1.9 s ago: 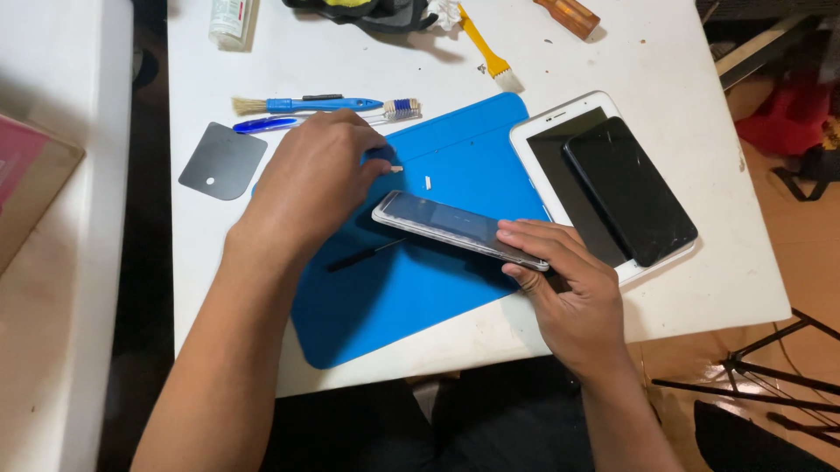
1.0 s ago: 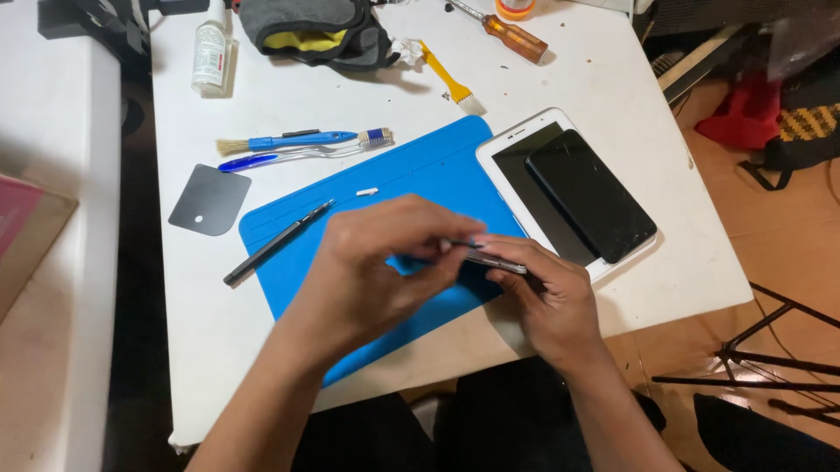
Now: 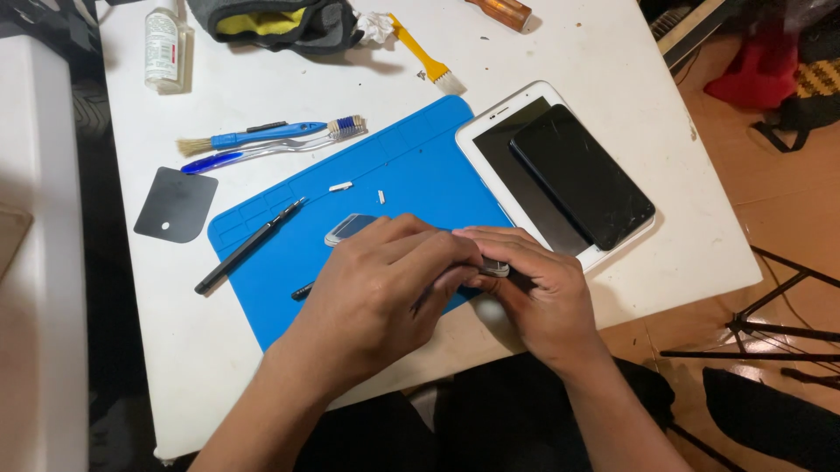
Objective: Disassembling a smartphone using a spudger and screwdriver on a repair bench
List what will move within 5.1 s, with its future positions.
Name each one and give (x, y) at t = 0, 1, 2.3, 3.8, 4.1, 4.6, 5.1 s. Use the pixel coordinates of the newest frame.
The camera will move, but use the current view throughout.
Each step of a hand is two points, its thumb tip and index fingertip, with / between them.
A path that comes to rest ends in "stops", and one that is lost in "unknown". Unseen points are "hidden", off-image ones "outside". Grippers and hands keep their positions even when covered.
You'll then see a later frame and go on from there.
silver-edged smartphone: (413, 249) (411, 241) (403, 242) (426, 257) (391, 246) stops
left hand: (469, 267)/(472, 261) (485, 268)/(497, 271) (471, 257)/(501, 256) (500, 266)/(502, 253) (479, 267)/(503, 263) (484, 263)/(504, 267) (497, 265)/(500, 273)
right hand: (468, 273)/(461, 243) (467, 273)/(462, 242) (468, 271)/(461, 245) (471, 265)/(472, 253) (472, 268)/(463, 259) (473, 269)/(471, 261) (501, 263)/(499, 282)

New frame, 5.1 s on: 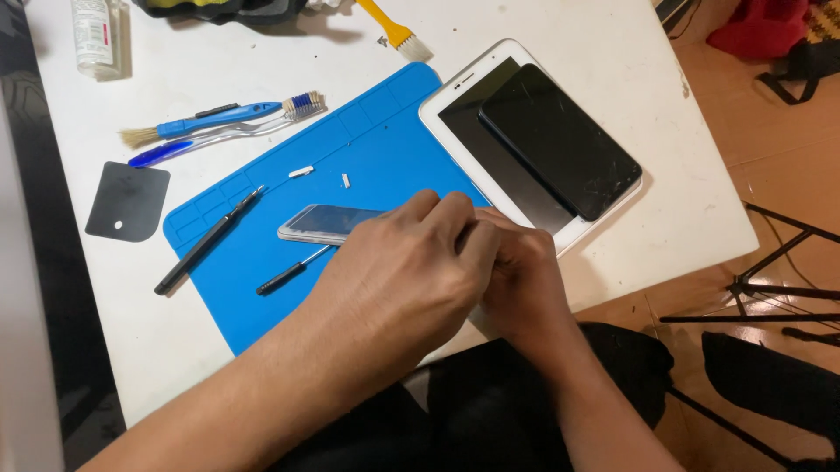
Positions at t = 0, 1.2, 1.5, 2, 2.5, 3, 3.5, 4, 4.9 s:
silver-edged smartphone: (348, 227) (437, 259) (419, 230) (411, 224) (421, 232) (426, 236) (417, 235) (431, 235) (428, 237)
blue plastic pry pick: hidden (390, 219) (341, 163) (333, 156) hidden hidden hidden (346, 166) (305, 183)
blue and clear toothbrush: (227, 132) (227, 132) (227, 132) (227, 132) (227, 132) (227, 132) (227, 132) (227, 132) (224, 166)
left hand: (461, 248)/(464, 257) (388, 228)/(395, 214) (316, 164)/(325, 155) (304, 155)/(308, 147) (295, 156)/(308, 149) (299, 158)/(299, 147) (281, 166)/(314, 158) (322, 175)/(316, 152) (142, 135)/(147, 103)
right hand: (472, 244)/(470, 266) (418, 219)/(400, 133) (367, 199)/(346, 135) (362, 166)/(347, 140) (367, 176)/(362, 148) (373, 176)/(367, 148) (356, 178)/(346, 152) (388, 166)/(368, 155) (386, 167)/(378, 163)

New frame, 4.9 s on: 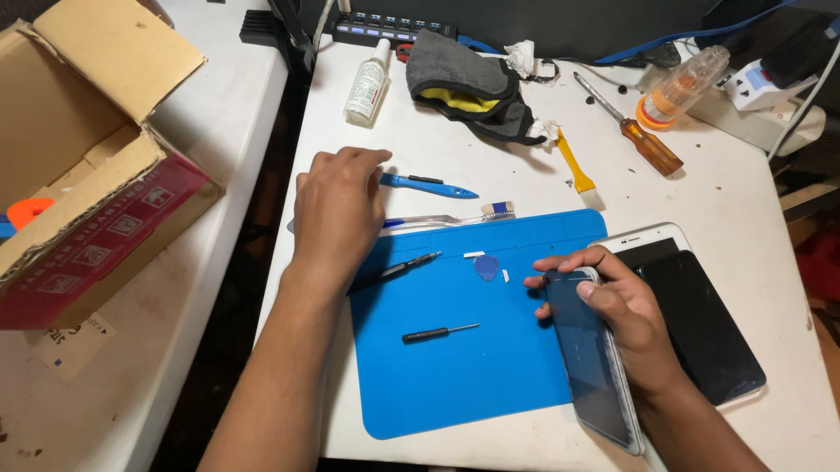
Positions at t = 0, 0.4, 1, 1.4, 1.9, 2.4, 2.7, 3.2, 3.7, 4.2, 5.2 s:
small black precision screwdriver: (438, 333) (438, 333) (456, 310) (498, 314) (505, 303) (495, 253) (509, 237) (510, 250) (511, 257) (512, 256) (509, 277)
left hand: (376, 174)/(388, 153) (429, 201)/(424, 196) (462, 336)/(477, 320) (527, 330)/(544, 326) (541, 317)/(558, 311) (528, 264)/(543, 252) (534, 258)/(528, 231) (531, 265)/(523, 248) (534, 270)/(522, 262) (536, 271)/(525, 261) (510, 288)/(524, 283)
right hand: (578, 287)/(561, 276) (595, 270)/(559, 262) (569, 290)/(555, 265) (571, 295)/(551, 264) (567, 301)/(544, 271) (563, 301)/(539, 274) (561, 303)/(544, 275) (557, 303)/(541, 277) (563, 302)/(550, 275) (561, 302)/(551, 278) (554, 305)/(539, 280)

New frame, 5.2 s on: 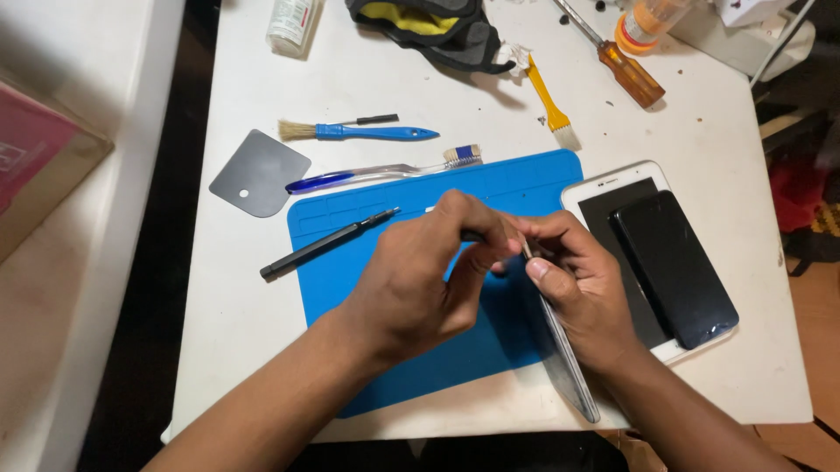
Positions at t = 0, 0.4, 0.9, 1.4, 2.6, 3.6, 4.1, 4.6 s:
silver-edged smartphone: (560, 332) (563, 332) (563, 336) (557, 330) (554, 334) (465, 243) (377, 224) (427, 266)
black cracked smartphone: (673, 269) (673, 269) (673, 269) (673, 269) (673, 269) (675, 252) (634, 248) (638, 259)
small black precision screwdriver: (475, 237) (481, 232) (488, 241) (496, 250) (471, 217) (421, 188) (358, 145) (364, 180)
left hand: (477, 249)/(494, 243) (499, 239)/(502, 238) (513, 260)/(528, 272) (513, 248)/(513, 255) (506, 227)/(495, 219) (459, 179)/(431, 202) (365, 143)/(403, 175) (412, 186)/(395, 213)
right hand: (528, 264)/(511, 237) (540, 260)/(530, 237) (543, 258)/(524, 239) (555, 269)/(537, 228) (542, 269)/(540, 255) (644, 270)/(696, 221) (605, 285)/(633, 222) (573, 300)/(590, 232)

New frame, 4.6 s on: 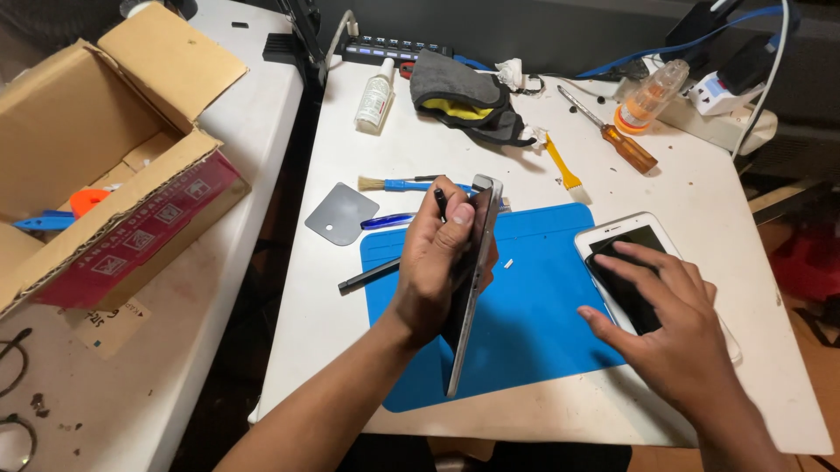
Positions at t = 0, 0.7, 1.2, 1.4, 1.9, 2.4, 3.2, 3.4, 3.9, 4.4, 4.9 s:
silver-edged smartphone: (470, 283) (494, 286) (516, 271) (514, 282) (534, 250) (539, 215) stops
black cracked smartphone: (637, 279) (657, 294) (657, 294) (657, 294) (660, 291) (584, 273) (563, 277) (565, 270) (547, 264) (540, 277) (540, 279)
small black precision screwdriver: (441, 205) (445, 216) (462, 226) (476, 227) (481, 223) (482, 213) (485, 225) (483, 222) (462, 218) (471, 216) (462, 217)
left hand: (472, 208)/(459, 227) (478, 221)/(458, 231) (506, 234)/(472, 245) (509, 230)/(484, 240) (525, 236)/(490, 237) (541, 234)/(500, 226) (538, 265)/(491, 244) (537, 257)/(491, 241) (514, 240)/(473, 229) (482, 218)/(493, 224) (480, 216)/(490, 228)
right hand: (588, 317)/(598, 261) (527, 344)/(530, 281) (557, 265)/(557, 268) (559, 264)/(553, 268) (637, 302)/(645, 237) (569, 324)/(586, 215) (528, 316)/(584, 251) (523, 316)/(587, 250) (610, 269)/(564, 243) (606, 263)/(560, 246) (605, 264)/(558, 250)

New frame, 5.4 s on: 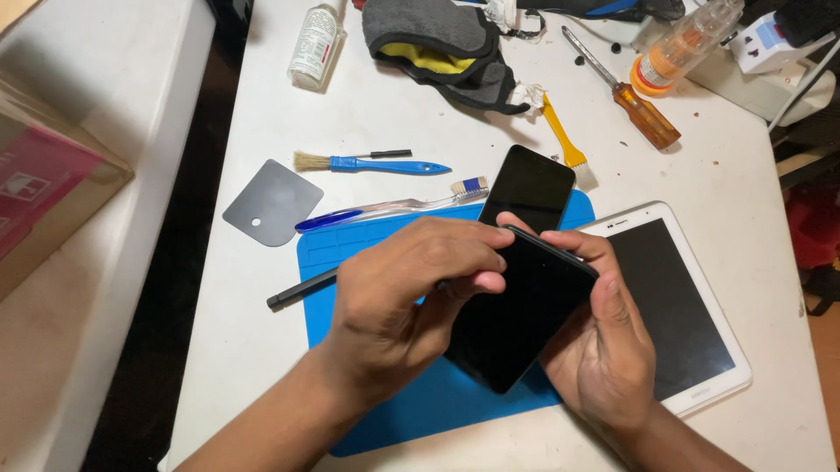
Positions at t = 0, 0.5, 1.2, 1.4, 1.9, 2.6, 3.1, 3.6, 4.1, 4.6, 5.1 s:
black cracked smartphone: (520, 311) (521, 342) (524, 363) (533, 372) (571, 352) (571, 344) (585, 342) (567, 348) (608, 299) (628, 286) (612, 275)
small black precision screwdriver: (444, 283) (465, 256) (458, 256) (461, 269) (453, 305) (446, 307) (451, 290) (455, 274) (497, 294) (487, 292) (485, 294)
left hand: (487, 274)/(499, 273) (501, 259)/(505, 260) (497, 273)/(495, 282) (504, 295)/(502, 306) (517, 332)/(517, 315) (510, 311)/(510, 320) (529, 340)/(551, 345) (507, 289)/(513, 289) (541, 340)/(571, 298) (519, 317)/(560, 286) (512, 313)/(542, 268)
right hand: (605, 277)/(547, 242) (621, 277)/(531, 259) (617, 338)/(531, 311) (619, 361)/(539, 319) (652, 365)/(585, 322) (640, 338)/(585, 309) (642, 332)/(583, 308) (636, 327)/(578, 313) (690, 208)/(632, 228) (750, 213)/(661, 234) (729, 224)/(671, 249)

